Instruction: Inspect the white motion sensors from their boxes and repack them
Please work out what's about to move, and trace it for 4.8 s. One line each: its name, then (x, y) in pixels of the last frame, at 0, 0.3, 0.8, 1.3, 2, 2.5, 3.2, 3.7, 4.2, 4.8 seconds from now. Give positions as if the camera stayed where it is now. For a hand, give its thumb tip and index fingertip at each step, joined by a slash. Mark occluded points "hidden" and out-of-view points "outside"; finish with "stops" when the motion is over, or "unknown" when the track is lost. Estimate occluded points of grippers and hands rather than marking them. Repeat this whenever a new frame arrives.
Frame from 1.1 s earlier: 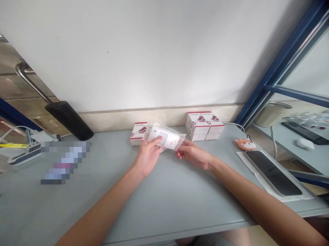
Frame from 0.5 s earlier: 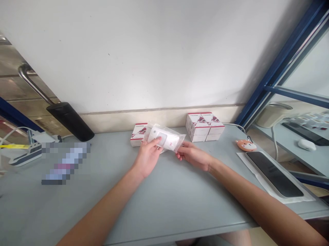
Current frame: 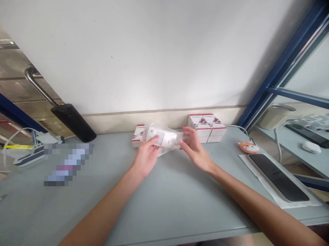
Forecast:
white motion sensor in clear bag: (163, 138) (164, 138) (163, 138) (167, 140) (171, 145) (174, 147) (174, 136) (165, 141) (171, 143) (182, 131)
red and white sensor box: hidden hidden hidden hidden hidden (156, 144) (156, 144) (156, 144) (156, 144) (165, 144)
left hand: (159, 136)/(156, 129) (159, 136)/(158, 131) (159, 136)/(156, 130) (172, 146)/(155, 125) (174, 153)/(172, 138) (177, 154)/(177, 139) (168, 143)/(170, 133) (153, 130)/(165, 138) (167, 138)/(172, 146) (165, 151)/(165, 139)
right hand: (180, 143)/(182, 131) (181, 143)/(177, 138) (178, 143)/(178, 139) (182, 137)/(186, 140) (181, 138)/(179, 137) (188, 137)/(186, 142) (185, 135)/(187, 139) (184, 141)/(184, 144) (170, 162)/(174, 131) (178, 144)/(186, 122)

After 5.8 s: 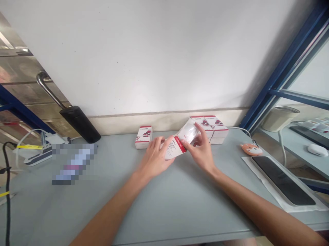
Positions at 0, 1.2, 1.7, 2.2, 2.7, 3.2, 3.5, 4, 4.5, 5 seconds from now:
white motion sensor in clear bag: (189, 132) (175, 140) hidden hidden hidden hidden hidden hidden hidden hidden
red and white sensor box: (174, 148) (173, 153) (175, 153) (179, 155) (169, 146) (158, 140) (153, 134) (159, 132) stops
red and white sensor box: (203, 124) (203, 124) (203, 124) (203, 124) (203, 124) (203, 124) (203, 124) (199, 126) stops
left hand: (172, 155)/(173, 138) (170, 151)/(165, 138) (171, 148)/(168, 152) (180, 154)/(173, 141) (156, 136)/(156, 139) (147, 138)/(150, 135) (147, 139)/(148, 134) (153, 145)/(158, 137) (150, 143)/(155, 136) (157, 144)/(160, 138)
right hand: (183, 140)/(194, 124) (183, 149)/(177, 143) (182, 145)/(181, 140) (184, 146)/(182, 146) (174, 157)/(176, 136) (164, 152)/(156, 147) (153, 145)/(145, 140) (193, 133)/(192, 122) (197, 136)/(192, 126) (197, 133)/(198, 122)

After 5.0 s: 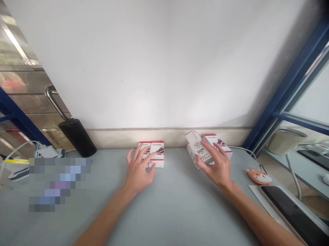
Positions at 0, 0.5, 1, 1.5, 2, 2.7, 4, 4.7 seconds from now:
red and white sensor box: (198, 147) (168, 167) (176, 173) (173, 173) (174, 176) (171, 177) (168, 173) (163, 168)
left hand: (155, 164)/(159, 157) (177, 176)/(165, 156) (173, 182)/(179, 163) (172, 182)/(178, 162) (172, 183)/(181, 174) (170, 181)/(177, 163) (164, 176)/(175, 161) (164, 171)/(168, 153)
right hand: (199, 155)/(200, 143) (189, 167)/(181, 160) (191, 157)/(183, 158) (182, 169)/(179, 160) (196, 160)/(194, 161) (181, 175)/(179, 174) (182, 179)/(174, 178) (205, 150)/(202, 147)

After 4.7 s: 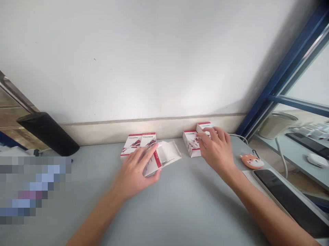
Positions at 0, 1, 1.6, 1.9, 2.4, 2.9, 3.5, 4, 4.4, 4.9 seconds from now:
red and white sensor box: (153, 162) (155, 166) (159, 165) (160, 163) (177, 159) (171, 153) stops
white motion sensor: hidden hidden hidden (178, 147) (202, 131) (193, 144) (178, 166) (177, 161) (178, 174) (184, 196)
clear plastic bag: hidden hidden hidden (194, 150) (215, 132) (196, 146) (171, 164) (170, 162) (172, 173) (183, 185)
left hand: (155, 165)/(158, 146) (154, 167)/(164, 156) (161, 169)/(166, 154) (164, 168)/(164, 149) (178, 166)/(173, 150) (180, 156)/(179, 142) (171, 179)/(177, 174) (159, 170)/(162, 172) (167, 185)/(168, 169) (176, 213)/(191, 191)
right hand: (199, 139)/(195, 136) (175, 168)/(167, 168) (178, 162)/(176, 164) (194, 145)/(190, 146) (228, 123)/(218, 127) unknown

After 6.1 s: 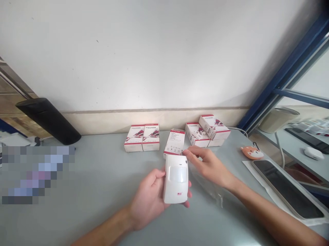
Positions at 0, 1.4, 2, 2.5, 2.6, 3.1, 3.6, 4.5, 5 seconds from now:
white motion sensor: (176, 180) (171, 180) (171, 182) (170, 182) (169, 179) (167, 179) (168, 171) (180, 183) (178, 180)
clear plastic bag: (211, 189) (211, 189) (211, 189) (211, 189) (211, 189) (211, 189) (211, 189) (195, 152) (192, 146)
left hand: (166, 171)/(187, 175) (165, 168)/(178, 188) (165, 170)/(180, 185) (165, 168)/(178, 184) (163, 167)/(177, 181) (161, 167)/(177, 175) (159, 164)/(176, 174) (171, 178)/(184, 167) (174, 175)/(179, 161)
right hand: (185, 152)/(184, 165) (231, 117)/(230, 124) (239, 113)/(233, 119) (240, 114)/(242, 122) (231, 119)/(235, 127) (196, 149)/(203, 156) (194, 169)/(188, 155) (194, 151)/(196, 154) (190, 159)/(189, 160)

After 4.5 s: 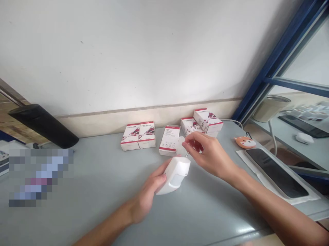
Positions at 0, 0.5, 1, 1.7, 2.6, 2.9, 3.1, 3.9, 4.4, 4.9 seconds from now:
white motion sensor: (173, 176) (172, 173) (171, 170) (166, 161) (170, 160) (172, 161) (172, 159) (170, 162) (156, 151) (154, 151)
clear plastic bag: (184, 146) (181, 140) (181, 135) (171, 138) (173, 147) (172, 153) (172, 152) (172, 158) (158, 150) (157, 150)
left hand: (165, 172)/(177, 161) (167, 169)/(173, 155) (166, 163)/(168, 151) (158, 157)/(164, 152) (168, 169)/(169, 153) (170, 174)/(170, 154) (170, 170)/(169, 150) (172, 170)/(172, 157) (152, 147)/(159, 140) (151, 147)/(158, 144)
right hand: (186, 145)/(188, 148) (182, 152)/(181, 154) (181, 156)/(178, 157) (177, 152)/(173, 150) (176, 174)/(173, 163) (176, 170)/(176, 164) (176, 172)/(175, 166) (176, 180)/(175, 174) (182, 147)/(179, 148) (170, 175)/(170, 171)

